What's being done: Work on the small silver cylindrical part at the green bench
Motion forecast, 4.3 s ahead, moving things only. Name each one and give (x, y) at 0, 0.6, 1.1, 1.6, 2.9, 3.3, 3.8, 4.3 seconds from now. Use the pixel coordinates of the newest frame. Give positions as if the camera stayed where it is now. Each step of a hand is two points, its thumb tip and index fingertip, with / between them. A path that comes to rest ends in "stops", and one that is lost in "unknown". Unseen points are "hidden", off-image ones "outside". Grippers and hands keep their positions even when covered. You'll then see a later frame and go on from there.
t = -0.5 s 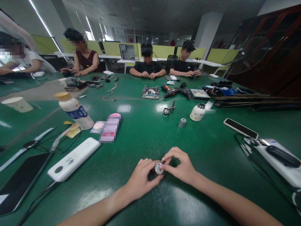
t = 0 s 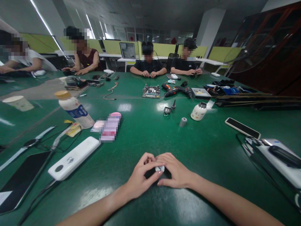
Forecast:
left hand: (160, 172)/(165, 165) (151, 158)/(155, 155) (154, 163)/(158, 159) (158, 169)/(163, 164) (163, 175)/(163, 165) (163, 177)/(163, 165) (163, 176)/(163, 166) (163, 175)/(163, 167)
right hand: (159, 186)/(153, 165) (156, 181)/(153, 165) (156, 180)/(153, 164) (156, 178)/(153, 164) (160, 169)/(158, 166) (163, 155)/(162, 153) (163, 161)/(160, 160) (161, 168)/(157, 166)

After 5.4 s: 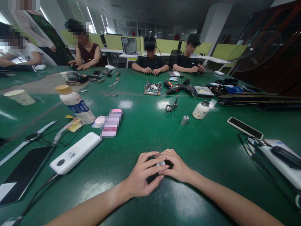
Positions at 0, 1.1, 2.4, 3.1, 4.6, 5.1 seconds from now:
left hand: (160, 176)/(169, 168) (151, 154)/(152, 150) (157, 166)/(157, 156) (158, 165)/(155, 155) (153, 153)/(152, 145) (160, 164)/(161, 156)

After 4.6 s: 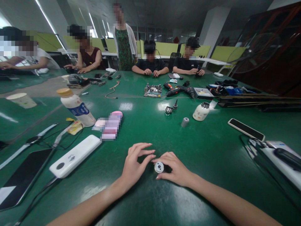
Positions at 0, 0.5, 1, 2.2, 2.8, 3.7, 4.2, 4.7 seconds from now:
left hand: (153, 156)/(152, 147) (160, 167)/(161, 158) (159, 168)/(164, 155) (156, 160)/(158, 153) (162, 169)/(166, 163) (159, 167)/(164, 158) (151, 156)/(157, 147) (155, 158)/(161, 153)
right hand: (156, 181)/(153, 164) (156, 179)/(153, 164) (155, 178)/(154, 165) (155, 180)/(154, 165) (155, 178)/(157, 169) (155, 179)/(152, 163) stops

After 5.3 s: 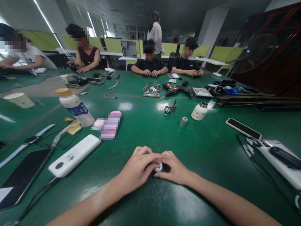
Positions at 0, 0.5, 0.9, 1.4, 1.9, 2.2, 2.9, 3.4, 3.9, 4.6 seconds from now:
left hand: (156, 164)/(165, 158) (152, 167)/(167, 161) (154, 164)/(166, 156) (155, 165)/(166, 158) (146, 152)/(150, 145) (154, 158)/(159, 151) (159, 165)/(164, 160) (159, 166)/(163, 160) (155, 168)/(165, 156) (158, 166)/(163, 158)

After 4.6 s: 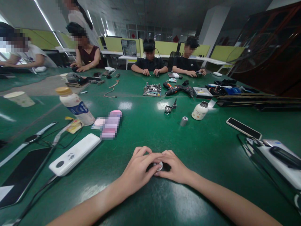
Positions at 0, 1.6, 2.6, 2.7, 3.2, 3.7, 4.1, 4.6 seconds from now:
small silver cylindrical motor with shaft: (159, 166) (159, 167) (159, 168) (159, 168) (158, 164) (158, 164) (158, 155) (158, 155)
left hand: (159, 165)/(164, 157) (157, 166)/(165, 159) (159, 167)/(163, 166) (159, 168)/(162, 165) (157, 162)/(162, 161) (157, 162)/(161, 161) (151, 142)/(153, 141) (150, 145)/(150, 143)

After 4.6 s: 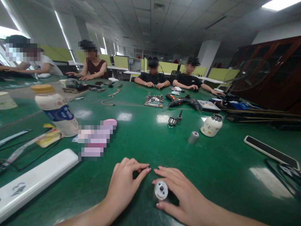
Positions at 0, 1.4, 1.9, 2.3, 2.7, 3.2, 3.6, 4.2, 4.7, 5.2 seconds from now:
left hand: (150, 170)/(150, 167) (159, 187)/(170, 179) (155, 190)/(160, 185) (153, 196)/(167, 191) (151, 197)/(165, 191) (153, 198)/(169, 190) (146, 176)/(156, 165) (146, 175)/(156, 163) (153, 193)/(168, 184) (151, 196)/(167, 188)
right hand: (159, 211)/(154, 185) (160, 205)/(153, 181) (159, 206)/(154, 184) (161, 203)/(155, 185) (161, 202)/(155, 184) (161, 204)/(155, 182) stops

